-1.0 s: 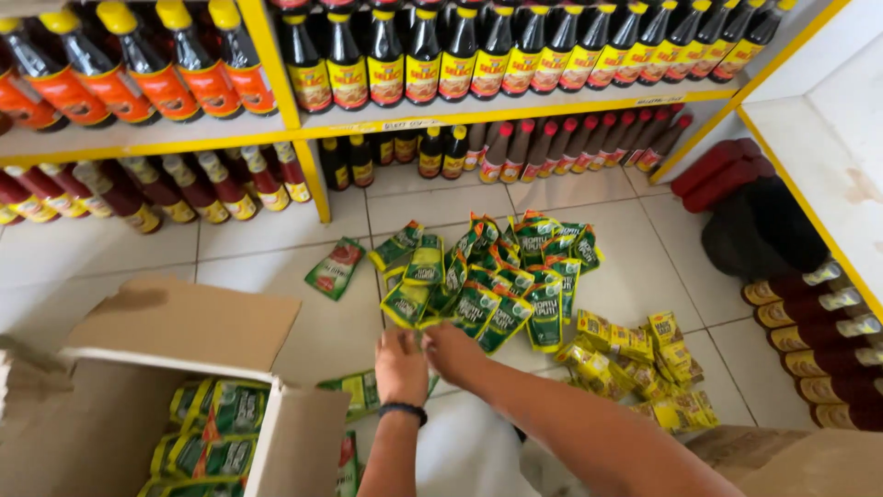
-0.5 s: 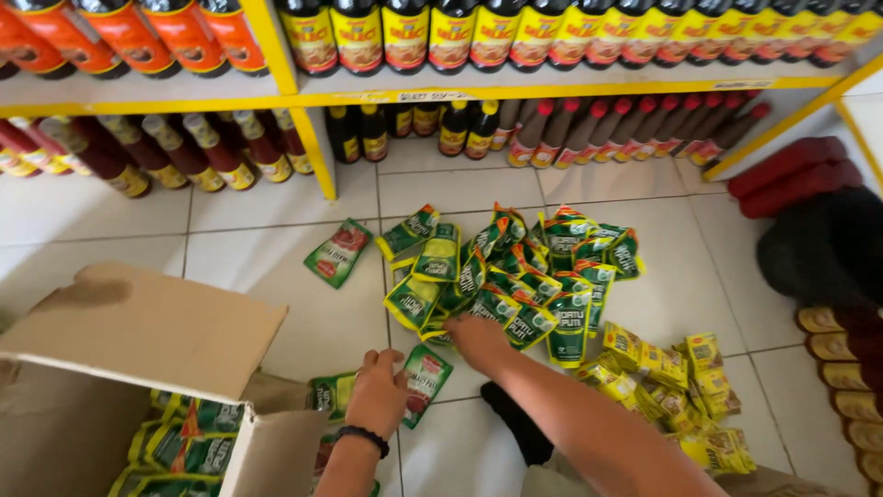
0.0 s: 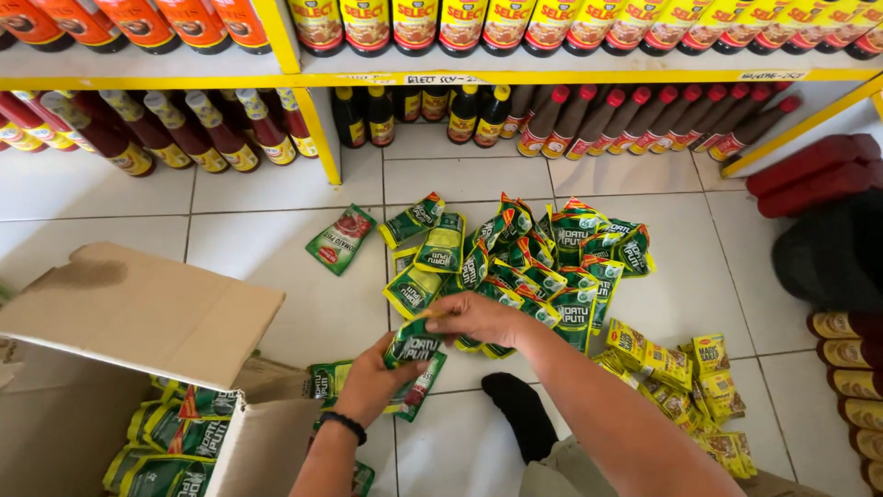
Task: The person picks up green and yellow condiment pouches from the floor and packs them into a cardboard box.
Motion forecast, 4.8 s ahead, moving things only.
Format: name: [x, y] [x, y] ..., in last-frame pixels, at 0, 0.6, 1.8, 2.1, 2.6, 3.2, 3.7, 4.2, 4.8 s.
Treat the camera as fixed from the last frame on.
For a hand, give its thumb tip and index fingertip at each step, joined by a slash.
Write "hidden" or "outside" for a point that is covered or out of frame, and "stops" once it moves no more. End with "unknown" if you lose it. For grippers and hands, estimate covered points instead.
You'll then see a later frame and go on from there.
green and yellow Datu Puti pouches: [413, 345] [398, 323] [309, 412] [118, 447] [104, 462] [171, 455] outside outside outside
left hand: [426, 370]/[416, 332] [408, 348]/[400, 334] [285, 448]/[280, 382] outside/[20, 442] [71, 486]/[40, 474] [146, 459]/[125, 454] outside outside outside
right hand: [429, 326]/[417, 325] [500, 317]/[510, 299] [270, 388]/[275, 365] outside outside/[65, 470] outside/[133, 491] outside outside outside

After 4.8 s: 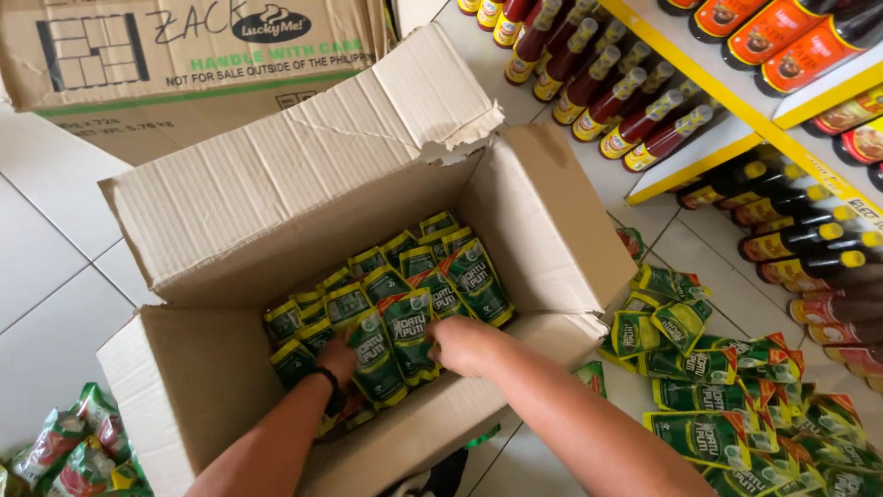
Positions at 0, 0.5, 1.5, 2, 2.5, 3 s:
green and yellow Datu Puti pouches: [396, 342] [406, 329] [491, 310] [491, 310] [491, 310] hidden
left hand: [352, 353]/[350, 339] [374, 387]/[411, 349] [442, 398]/[467, 383] unknown
right hand: [431, 355]/[432, 343] [434, 343]/[437, 338] [578, 481]/[571, 443] outside outside outside

